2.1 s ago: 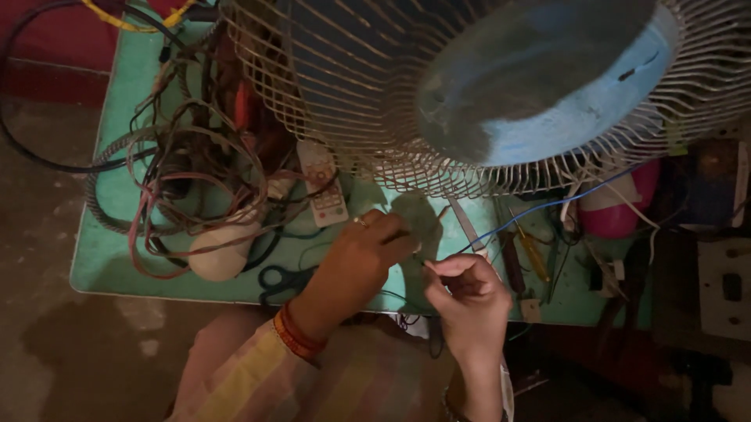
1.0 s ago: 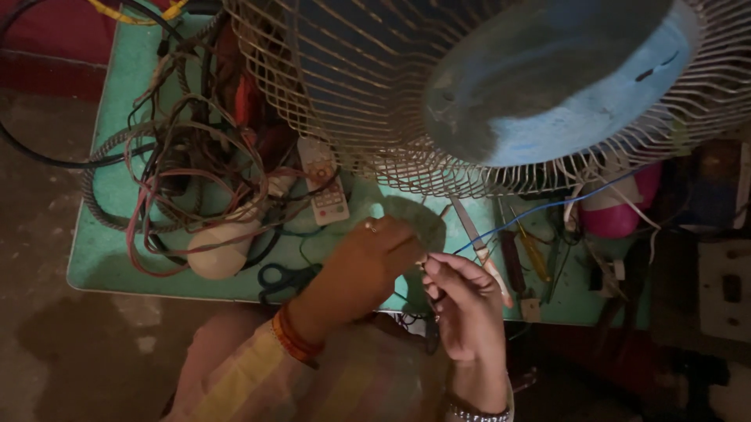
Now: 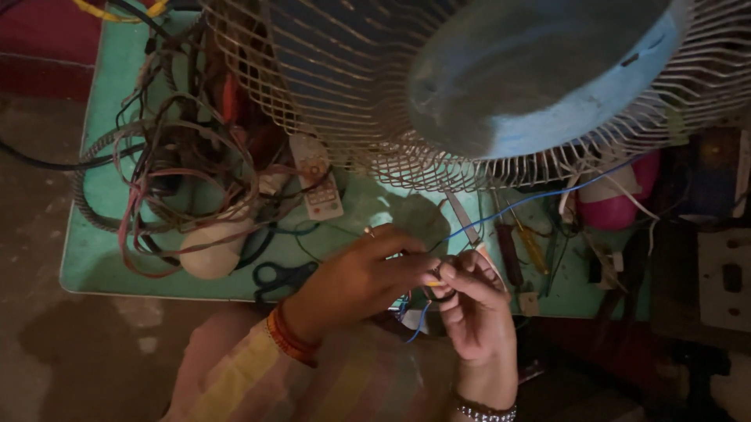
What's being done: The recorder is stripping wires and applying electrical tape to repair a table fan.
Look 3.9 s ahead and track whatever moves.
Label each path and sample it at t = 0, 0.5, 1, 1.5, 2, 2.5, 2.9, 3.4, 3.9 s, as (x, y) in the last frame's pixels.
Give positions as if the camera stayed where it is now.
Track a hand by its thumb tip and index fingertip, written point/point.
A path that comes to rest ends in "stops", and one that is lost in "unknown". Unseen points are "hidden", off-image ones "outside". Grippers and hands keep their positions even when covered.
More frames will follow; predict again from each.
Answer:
bunch of thin electrical wires: (432, 284) (432, 278) (430, 266) (430, 267) (430, 265) (432, 269) (428, 271) (429, 286) (433, 279)
left hand: (420, 280)/(429, 264) (422, 285)/(429, 264) (415, 282)/(426, 258) (415, 283)/(426, 259) (415, 273)/(426, 251) (415, 268)/(427, 253) (402, 267)/(424, 258) (410, 277)/(429, 273) (409, 270)/(429, 264)
right hand: (450, 270)/(468, 269) (449, 266)/(470, 268) (445, 267)/(454, 255) (432, 272)/(443, 255) (434, 272)/(442, 258) (437, 276)/(448, 259) (440, 272)/(432, 267) (445, 282)/(435, 288) (452, 278)/(434, 278)

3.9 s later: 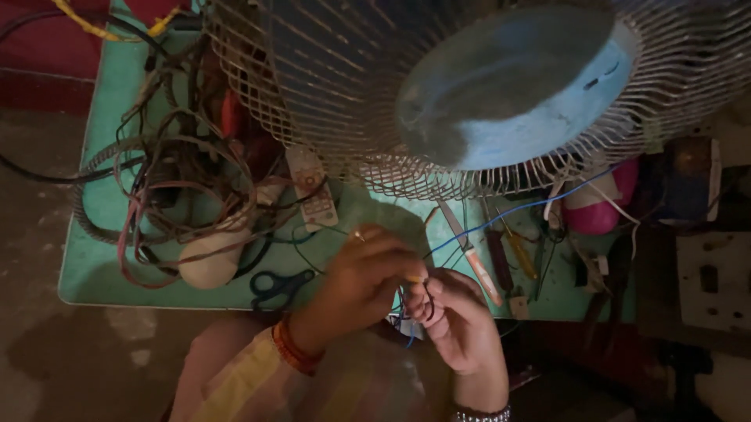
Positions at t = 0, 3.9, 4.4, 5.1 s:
bunch of thin electrical wires: (422, 285) (411, 262) (411, 265) (416, 279)
dark-handled pliers: (610, 290) hidden (417, 336) (635, 330)
left hand: (398, 276)/(417, 270) (386, 258)/(411, 254) (391, 253)/(404, 252) (399, 253)/(408, 255)

